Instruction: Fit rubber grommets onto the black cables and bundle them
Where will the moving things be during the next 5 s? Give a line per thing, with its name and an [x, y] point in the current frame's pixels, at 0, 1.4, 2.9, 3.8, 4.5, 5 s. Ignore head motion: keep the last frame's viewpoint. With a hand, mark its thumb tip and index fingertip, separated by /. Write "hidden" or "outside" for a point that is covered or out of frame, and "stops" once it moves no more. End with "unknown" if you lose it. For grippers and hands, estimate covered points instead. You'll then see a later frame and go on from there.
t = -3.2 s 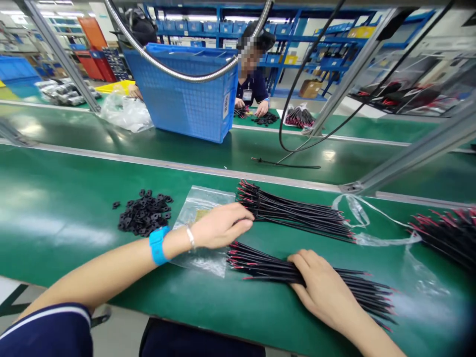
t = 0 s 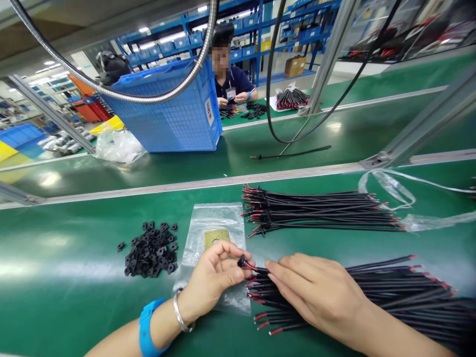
black cable with red tips: [338, 270] [325, 291] [326, 242] stops
black rubber grommet: [242, 262] [261, 297] [265, 236] [262, 239] stops
black rubber grommet: hidden hidden hidden [228, 249] [247, 270] [257, 281]
left hand: [245, 274]/[239, 257] [272, 317]/[262, 292] unknown
right hand: [279, 274]/[267, 266] [275, 297]/[266, 302] [280, 240]/[274, 236] [274, 261]/[273, 265] [274, 277]/[264, 273] [273, 287]/[266, 286]

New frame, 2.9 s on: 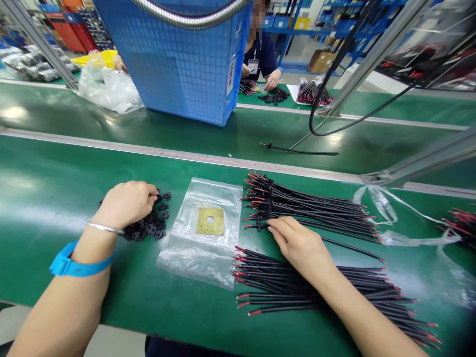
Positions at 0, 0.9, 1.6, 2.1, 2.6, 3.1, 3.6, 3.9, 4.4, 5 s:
black cable with red tips: hidden [322, 270] [321, 272] [317, 274] [315, 288] [318, 279] [314, 272] [316, 255] [317, 227] hidden
black rubber grommet: hidden [223, 227] [242, 251] [249, 262] [250, 272] [256, 265] [254, 263] [261, 241] [264, 217] hidden
black rubber grommet: hidden hidden hidden hidden hidden hidden hidden hidden [162, 193] [210, 214]
right hand: [274, 228]/[268, 224] [270, 247]/[267, 250] [266, 261]/[258, 256] [265, 270]/[258, 268] [269, 282]/[259, 278] [269, 270]/[260, 270] [264, 266]/[255, 263] [285, 249]/[273, 240] [280, 223]/[273, 220] [269, 259]/[270, 266]

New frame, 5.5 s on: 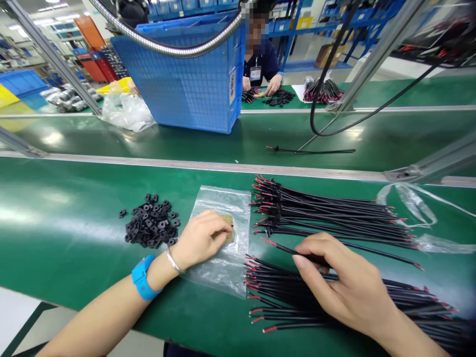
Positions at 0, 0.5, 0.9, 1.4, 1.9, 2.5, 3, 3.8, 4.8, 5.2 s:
black cable with red tips: [346, 275] [338, 280] [338, 276] [339, 283] [336, 282] [334, 295] [336, 288] [332, 229] hidden hidden
black rubber grommet: [230, 229] [243, 240] [244, 242] [252, 253] [261, 271] [265, 278] [264, 271] [279, 220] hidden hidden
black cable with red tips: hidden hidden hidden hidden hidden hidden hidden hidden [349, 286] [343, 268]
black rubber grommet: hidden hidden hidden hidden hidden hidden hidden hidden [174, 198] [225, 228]
left hand: [226, 231]/[231, 233] [240, 237]/[232, 225] [243, 240]/[231, 231] [243, 266]/[253, 265] [266, 285]/[264, 265] [270, 290]/[274, 271] [253, 272]/[259, 260] [195, 208]/[192, 198] [179, 203]/[178, 200] [227, 237]/[229, 225]
right hand: [299, 256]/[297, 257] [283, 265]/[272, 262] [283, 259]/[273, 255] [278, 270]/[270, 263] [280, 281]/[270, 276] [276, 278]/[273, 291] [275, 275]/[267, 276] [294, 224]/[288, 220] [288, 266]/[295, 277] [287, 251]/[279, 249]

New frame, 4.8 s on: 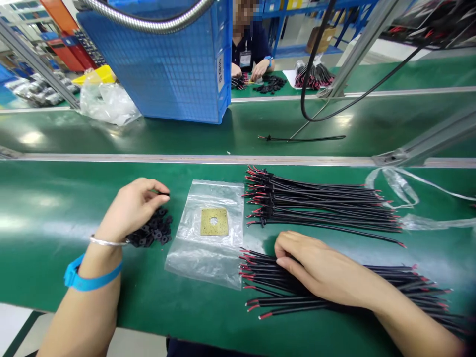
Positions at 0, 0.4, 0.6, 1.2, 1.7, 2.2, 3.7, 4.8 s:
black cable with red tips: [338, 270] [333, 254] [334, 253] [332, 253] [333, 254] [332, 253] [330, 272] [331, 218]
black rubber grommet: [164, 194] [218, 223] [221, 224] [224, 225] [221, 221] [223, 226] [251, 259] [271, 213]
left hand: [169, 200]/[168, 197] [220, 231]/[222, 219] [222, 230]/[223, 220] [222, 230]/[224, 223] [217, 225]/[221, 220] [222, 231]/[223, 233] [256, 276]/[251, 253] [175, 202]/[171, 191]
right hand: [281, 255]/[288, 265] [280, 241]/[272, 239] [278, 239]/[271, 239] [277, 240]/[269, 240] [277, 242]/[270, 242] [277, 241]/[269, 242] [271, 267]/[264, 266] [292, 215]/[281, 209]

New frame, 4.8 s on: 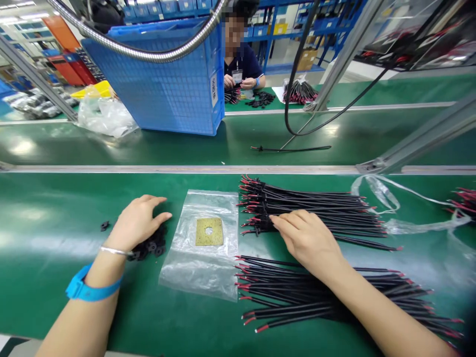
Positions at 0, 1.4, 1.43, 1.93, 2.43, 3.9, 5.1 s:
black cable with red tips: hidden [326, 268] [326, 268] [310, 258] [323, 268] hidden [321, 277]
black rubber grommet: hidden [216, 230] [216, 230] [219, 234] [226, 244] [223, 237] [236, 260]
left hand: [170, 212]/[167, 201] [215, 234]/[218, 229] [215, 233]/[217, 230] [219, 242]/[218, 241] [230, 249]/[224, 237] [226, 244]/[222, 232] [241, 274]/[238, 250]
right hand: [285, 223]/[274, 218] [271, 249]/[272, 254] [271, 249]/[272, 254] [266, 256]/[261, 256] [268, 263]/[260, 262] unknown

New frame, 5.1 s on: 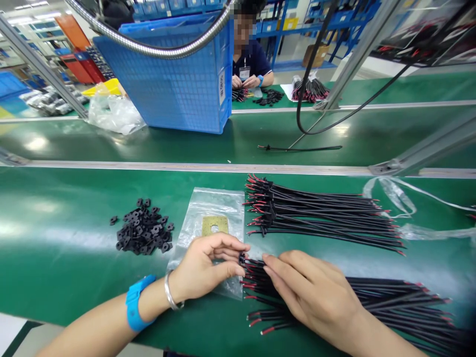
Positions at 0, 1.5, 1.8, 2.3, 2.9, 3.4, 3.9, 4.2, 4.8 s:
black cable with red tips: [331, 280] [326, 285] [326, 283] [325, 281] [322, 209] [317, 211] hidden hidden hidden
black rubber grommet: [242, 259] [256, 273] [255, 269] [258, 268] [270, 206] [268, 207] hidden hidden hidden
black cable with red tips: hidden hidden hidden hidden hidden hidden [339, 281] [333, 274] [338, 273]
black rubber grommet: hidden hidden hidden hidden hidden [157, 204] [213, 229] [221, 231] [224, 235]
left hand: [247, 273]/[245, 249] [248, 274]/[253, 261] [247, 274]/[249, 249] [248, 274]/[248, 251] [184, 208]/[182, 198] [158, 204]/[159, 206] [218, 234]/[215, 225] [221, 234]/[222, 228] [225, 237]/[223, 239]
right hand: [275, 269]/[266, 261] [267, 276]/[261, 280] [268, 273]/[262, 273] [266, 273]/[263, 276] [313, 213]/[303, 206] [307, 218]/[300, 211] [279, 264]/[282, 273] [280, 256]/[277, 260] [278, 255]/[280, 259]

